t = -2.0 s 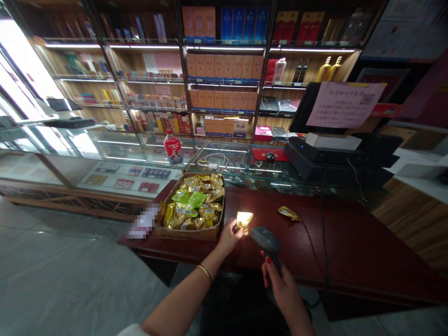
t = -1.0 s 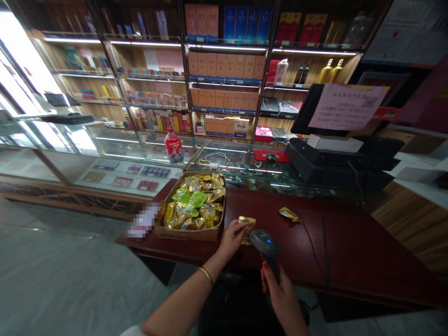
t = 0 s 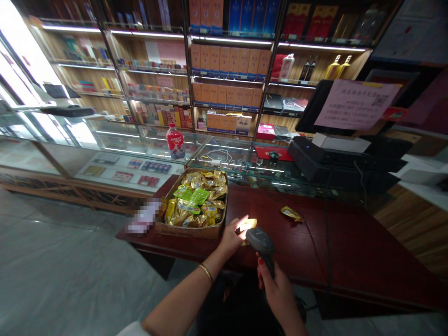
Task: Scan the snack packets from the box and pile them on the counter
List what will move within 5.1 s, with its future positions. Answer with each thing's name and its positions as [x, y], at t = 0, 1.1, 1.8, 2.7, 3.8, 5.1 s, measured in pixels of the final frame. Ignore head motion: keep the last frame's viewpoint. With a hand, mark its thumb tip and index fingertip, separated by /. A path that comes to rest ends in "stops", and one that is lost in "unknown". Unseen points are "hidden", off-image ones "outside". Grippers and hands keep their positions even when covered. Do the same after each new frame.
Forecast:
handheld barcode scanner: [261, 245] [264, 249] [272, 262] [278, 264] [271, 257] [263, 257]
gold foil snack packet: [248, 226] [249, 228] [254, 239] [245, 222] stops
left hand: [247, 231]/[248, 216] [248, 229]/[251, 219] [245, 225]/[245, 225] [246, 228]/[243, 212] [246, 238]/[251, 220] [249, 237]/[253, 225]
right hand: [261, 260]/[259, 272] [264, 267]/[262, 277] [269, 280]/[267, 289] [275, 276]/[270, 284] [264, 273]/[265, 283] [257, 271]/[256, 275]

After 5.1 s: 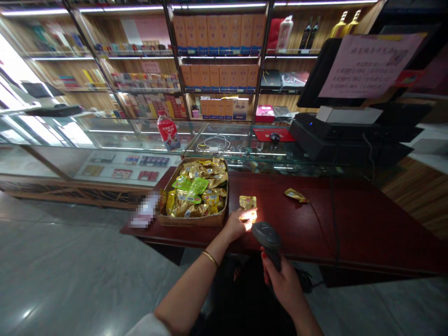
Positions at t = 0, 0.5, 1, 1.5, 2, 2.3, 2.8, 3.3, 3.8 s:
handheld barcode scanner: [268, 240] [269, 238] [266, 235] [298, 223] [315, 223] [322, 224] [312, 222] [311, 221] [287, 234]
gold foil snack packet: [248, 208] [249, 204] [248, 205] [260, 209] [306, 192] [319, 194] [327, 197] stops
green snack packet: [199, 186] [199, 186] [199, 186] [199, 186] [199, 186] [199, 186] [198, 184] [237, 195] [260, 207]
left hand: [252, 222]/[256, 210] [251, 218]/[256, 213] [254, 219]/[256, 212] [259, 219]/[262, 203] [304, 202]/[301, 189] [319, 205]/[313, 186] [200, 190]/[192, 179] [238, 193]/[233, 187] [262, 204]/[251, 191]
right hand: [263, 254]/[262, 257] [264, 252]/[264, 255] [260, 248]/[259, 248] [296, 236]/[291, 237] [315, 232]/[304, 236] [320, 234]/[308, 231] [311, 230]/[303, 228] [310, 229]/[301, 225] [284, 248]/[283, 253]

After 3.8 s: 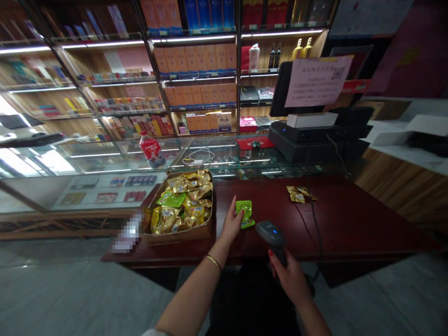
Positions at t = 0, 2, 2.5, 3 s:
handheld barcode scanner: [272, 237] hidden hidden [279, 267]
green snack packet: [244, 214] [290, 195] stops
green snack packet: [171, 199] [171, 199] [177, 202] [240, 233]
left hand: [246, 210]/[236, 199] [181, 209]/[181, 208] [171, 208]/[172, 199] [222, 233]/[232, 223]

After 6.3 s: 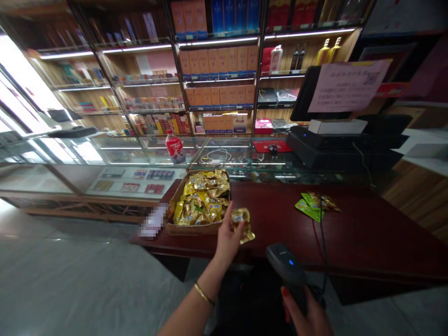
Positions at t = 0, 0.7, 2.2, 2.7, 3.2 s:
handheld barcode scanner: hidden [276, 259] hidden hidden [287, 271]
gold foil snack packet: [242, 225] [249, 230] [304, 203] stops
gold foil snack packet: hidden hidden hidden [222, 221] [253, 236]
left hand: [240, 222]/[233, 206] [256, 240]/[243, 212] [195, 206]/[193, 206] [217, 210]/[218, 208] [257, 238]/[253, 222]

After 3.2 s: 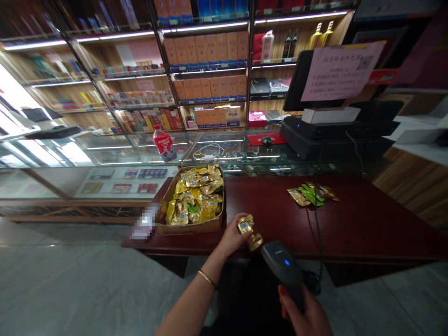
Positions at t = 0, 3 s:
gold foil snack packet: [249, 231] [299, 199]
left hand: [253, 233]/[249, 217] [251, 216]/[250, 204]

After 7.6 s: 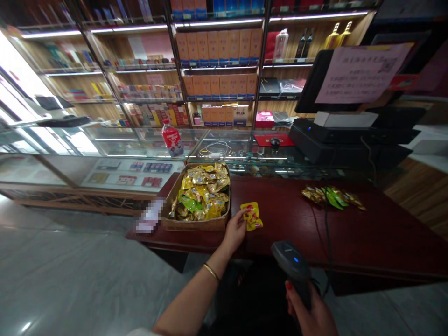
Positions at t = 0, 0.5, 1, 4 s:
yellow snack packet: [251, 217] [262, 224] [261, 228] [311, 201]
left hand: [247, 222]/[251, 210] [247, 232]/[255, 237] [264, 236]/[258, 211] [185, 199]/[186, 190]

